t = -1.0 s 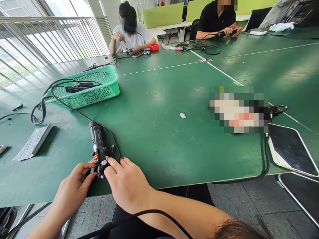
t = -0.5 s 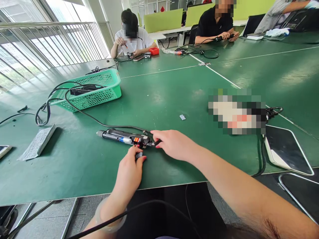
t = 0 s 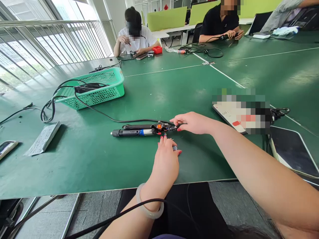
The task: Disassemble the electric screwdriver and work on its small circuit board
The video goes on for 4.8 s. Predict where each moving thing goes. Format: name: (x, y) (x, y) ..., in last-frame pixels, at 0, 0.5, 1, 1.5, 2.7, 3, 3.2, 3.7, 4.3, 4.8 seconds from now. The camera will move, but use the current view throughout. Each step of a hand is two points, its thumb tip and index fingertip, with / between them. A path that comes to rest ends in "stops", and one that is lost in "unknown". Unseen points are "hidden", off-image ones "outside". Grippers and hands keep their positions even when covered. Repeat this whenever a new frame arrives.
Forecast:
black electric screwdriver: (144, 131) (143, 129) (143, 124) (145, 127) (145, 127) (145, 126) (145, 125) (145, 126) (143, 128) (144, 125)
small blue circuit board: (175, 148) (163, 143) (152, 137) (149, 137) (140, 135) (129, 129) hidden hidden hidden hidden
black plastic trigger lever: (137, 127) (137, 124) (139, 120) (139, 122) (140, 122) (142, 121) (143, 121) hidden hidden hidden
left hand: (175, 151)/(177, 149) (155, 135)/(153, 136) (157, 134)/(155, 135) (153, 132)/(152, 135) (141, 129)/(142, 131) (139, 127)/(137, 126) (143, 130)/(140, 118) (148, 128)/(145, 125) (146, 130)/(143, 127) (148, 128)/(145, 126)
right hand: (179, 129)/(178, 128) (177, 123)/(176, 124) (173, 119)/(175, 120) (180, 116)/(176, 118) (175, 119)/(168, 118) (175, 117)/(172, 124) (174, 116)/(177, 124) (173, 118)/(171, 124) (169, 118)/(175, 123) (171, 117)/(178, 124)

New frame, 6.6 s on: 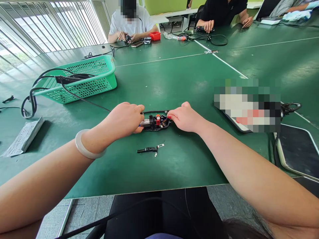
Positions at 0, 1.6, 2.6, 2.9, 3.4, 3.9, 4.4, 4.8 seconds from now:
small blue circuit board: hidden hidden hidden hidden (142, 133) (142, 131) (143, 128) (144, 127)
right hand: (169, 114)/(173, 123) (170, 116)/(173, 125) (170, 119)/(171, 126) (170, 117)/(171, 121) (166, 128)/(167, 132) (173, 122)/(170, 121) (178, 121)/(174, 122) (176, 123)/(174, 123)

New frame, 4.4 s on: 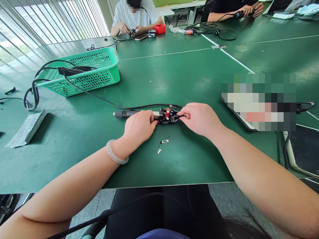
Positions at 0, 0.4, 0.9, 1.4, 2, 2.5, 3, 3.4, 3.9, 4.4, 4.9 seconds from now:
small blue circuit board: (148, 123) (148, 121) (150, 121) (151, 122) (157, 126) (158, 127) (160, 126) (160, 126) (159, 124) (160, 125) (162, 127)
left hand: (155, 121)/(151, 123) (160, 122)/(157, 124) (138, 107)/(135, 118) (143, 108)/(158, 115) (157, 126)/(161, 120) (159, 126)/(161, 122) (162, 130)/(162, 124) (162, 131)/(163, 124) (162, 129)/(161, 121) (162, 131)/(161, 123) (163, 132)/(165, 123)
right hand: (183, 117)/(180, 117) (181, 119)/(179, 118) (170, 120)/(163, 118) (170, 117)/(167, 119) (167, 120)/(161, 124) (164, 124)/(162, 128) (164, 125)/(165, 128) (164, 124)/(165, 128) (167, 120)/(165, 124) (165, 125)/(164, 127) (166, 124)/(165, 127)

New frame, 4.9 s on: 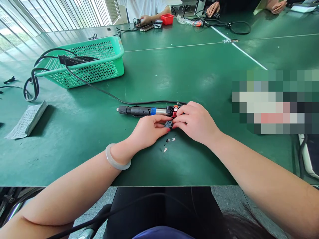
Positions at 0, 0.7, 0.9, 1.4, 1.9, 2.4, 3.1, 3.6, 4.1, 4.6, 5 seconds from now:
left hand: (170, 129)/(172, 120) (169, 127)/(168, 117) (171, 128)/(170, 118) (170, 125)/(167, 119) (170, 126)/(167, 120) (166, 122)/(168, 120) (166, 122)/(168, 119) (168, 123)/(167, 118) (167, 122)/(168, 117) (171, 123)/(172, 117) (171, 125)/(172, 118)

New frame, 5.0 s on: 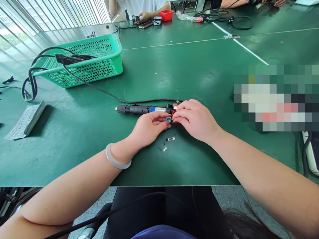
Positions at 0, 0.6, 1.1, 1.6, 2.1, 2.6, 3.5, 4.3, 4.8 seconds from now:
small blue circuit board: (168, 119) (170, 120) (168, 124) (168, 123) (169, 123) (169, 123) (169, 124) (170, 126) (169, 121)
left hand: (170, 124)/(171, 117) (171, 125)/(172, 118) (170, 129)/(168, 122) (169, 127)/(167, 121) (172, 128)/(169, 120) (171, 128)/(169, 122) (168, 129)/(169, 121) (170, 130)/(172, 120) (170, 126)/(171, 118)
right hand: (173, 117)/(172, 121) (173, 117)/(173, 122) (173, 118)/(172, 121) (172, 141)/(167, 140) (174, 123)/(173, 127) (173, 125)/(171, 129) (166, 143)/(167, 145) (179, 119)/(172, 123) (168, 139)/(166, 139)

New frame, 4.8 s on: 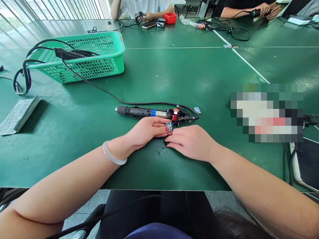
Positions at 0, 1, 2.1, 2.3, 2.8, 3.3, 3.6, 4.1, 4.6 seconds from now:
small blue circuit board: (169, 126) (169, 126) (171, 129) (170, 131) (172, 129) (173, 130) (172, 131) (173, 131) (175, 131)
left hand: (170, 131)/(172, 123) (171, 130)/(170, 124) (170, 135)/(179, 126) (172, 134)/(179, 125) (174, 129)/(177, 127) (171, 127)/(172, 127) (171, 129)/(174, 126) (172, 130)/(172, 128) (175, 126)/(174, 131)
right hand: (167, 144)/(166, 143) (168, 143)/(169, 147) (178, 126)/(175, 132) (180, 125)/(175, 131) (175, 131)/(177, 130) (177, 133)/(180, 134) (170, 149)/(170, 147) (168, 144)/(170, 151) (182, 131)/(180, 132)

